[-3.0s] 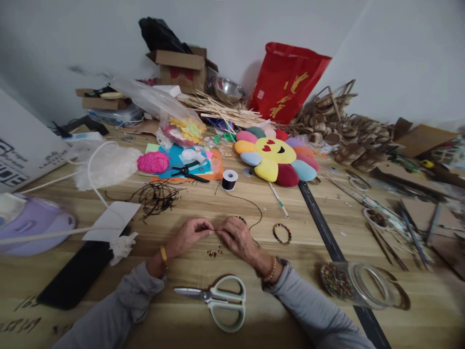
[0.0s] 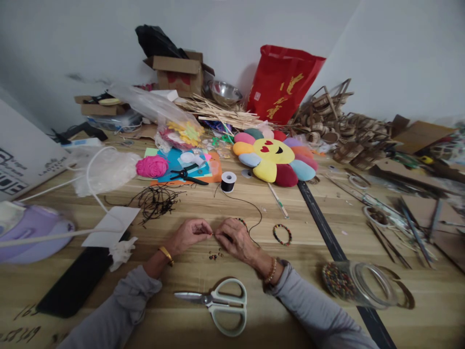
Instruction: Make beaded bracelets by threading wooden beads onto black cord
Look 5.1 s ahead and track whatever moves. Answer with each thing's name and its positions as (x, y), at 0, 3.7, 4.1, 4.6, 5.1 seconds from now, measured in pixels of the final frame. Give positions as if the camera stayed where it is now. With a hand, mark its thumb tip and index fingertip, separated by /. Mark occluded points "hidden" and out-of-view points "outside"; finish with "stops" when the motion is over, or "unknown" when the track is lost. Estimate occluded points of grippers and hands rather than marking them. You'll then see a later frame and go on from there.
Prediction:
black cord strung with wooden beads: (241, 221) (228, 221) stops
left hand: (212, 238)/(210, 235) outside (213, 258)/(217, 256) (214, 254)/(216, 259) (215, 251)/(218, 255)
right hand: (217, 236)/(217, 239) (225, 230)/(224, 232) stops

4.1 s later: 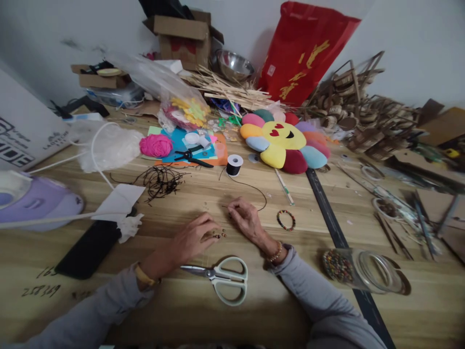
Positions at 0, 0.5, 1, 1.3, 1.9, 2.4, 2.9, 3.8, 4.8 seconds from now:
black cord strung with wooden beads: (233, 201) (234, 202) (233, 202) (232, 203) (233, 201) (235, 203) (239, 203) (240, 203) (244, 205)
left hand: (217, 238)/(220, 235) (218, 234)/(219, 239) (219, 231)/(221, 235) (219, 228)/(220, 232) (222, 226)/(221, 233) (218, 218)/(218, 216) (215, 215)/(214, 211) (216, 216)/(214, 212) (219, 218)/(215, 217)
right hand: (230, 209)/(229, 212) (229, 210)/(229, 213) (229, 211)/(228, 213) (228, 211)/(227, 210) (229, 209)/(228, 213) (232, 206)/(232, 209) (225, 216)/(223, 219) (224, 215)/(224, 219) (219, 221)/(219, 217)

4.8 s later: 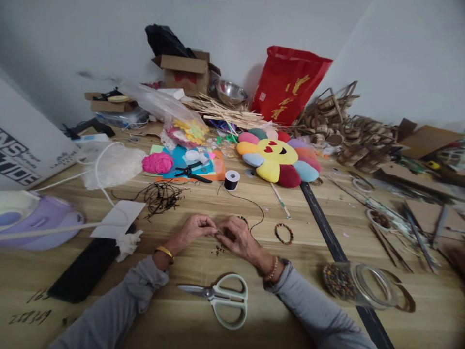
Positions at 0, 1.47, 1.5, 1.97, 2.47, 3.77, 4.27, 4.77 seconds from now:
left hand: (218, 233)/(214, 232) (218, 231)/(216, 233) (218, 231)/(216, 233) (218, 230)/(216, 232) (218, 230)/(216, 232) (218, 229)/(216, 233) (219, 242)/(218, 243) (218, 248)/(221, 249)
right hand: (218, 236)/(218, 232) (238, 212)/(239, 214) (239, 211)/(241, 213) (238, 232)/(239, 235) unknown

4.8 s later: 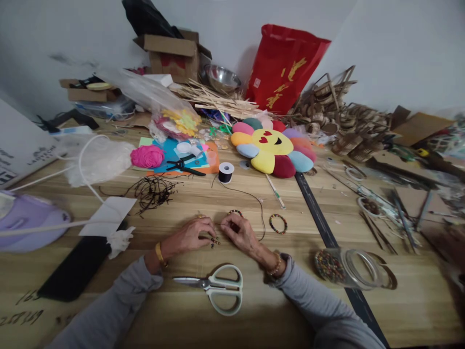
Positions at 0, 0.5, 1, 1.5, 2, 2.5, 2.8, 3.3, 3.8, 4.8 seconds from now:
small wooden bead: (216, 238) (213, 227) (214, 225) (214, 226) (214, 226) hidden hidden hidden hidden hidden
left hand: (213, 241)/(216, 242) (213, 230)/(212, 231) (212, 227)/(211, 225) (213, 228)/(211, 226) (213, 229)/(212, 227) (213, 230)/(213, 228) (214, 230)/(210, 227) (213, 227)/(210, 228) (213, 226)/(211, 227) (217, 244)/(218, 247)

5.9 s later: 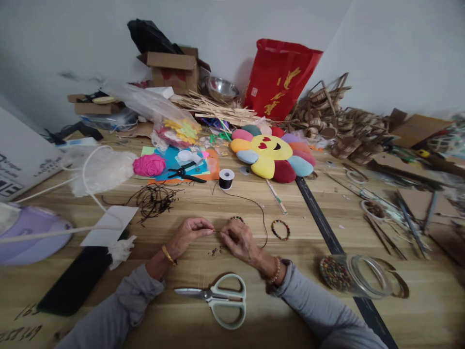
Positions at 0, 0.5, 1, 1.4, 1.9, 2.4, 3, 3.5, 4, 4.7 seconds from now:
small wooden bead: hidden hidden hidden hidden hidden hidden hidden hidden (220, 237) (214, 228)
left hand: (213, 232)/(212, 231) (214, 233)/(212, 231) (215, 235)/(214, 233) (216, 235)/(212, 235) (214, 232)/(212, 234) (215, 234)/(213, 235) (218, 251)/(218, 250) (222, 253)/(223, 251) (220, 239)/(220, 240) (213, 229)/(213, 227)

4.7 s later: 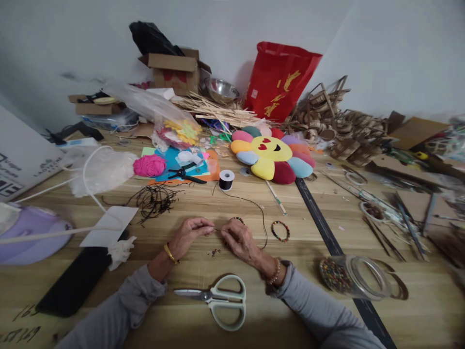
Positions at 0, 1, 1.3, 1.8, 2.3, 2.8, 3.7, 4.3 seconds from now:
black cord strung with wooden beads: (238, 219) (237, 219) (237, 220) (237, 219) (237, 220) (237, 220) (237, 220) (227, 232)
right hand: (224, 232)/(223, 237) (222, 234)/(221, 239) (221, 235)/(220, 238) (219, 239)/(220, 237) (221, 235)/(219, 234) (219, 235)/(218, 237) (218, 237)/(219, 239) (240, 215)/(233, 221)

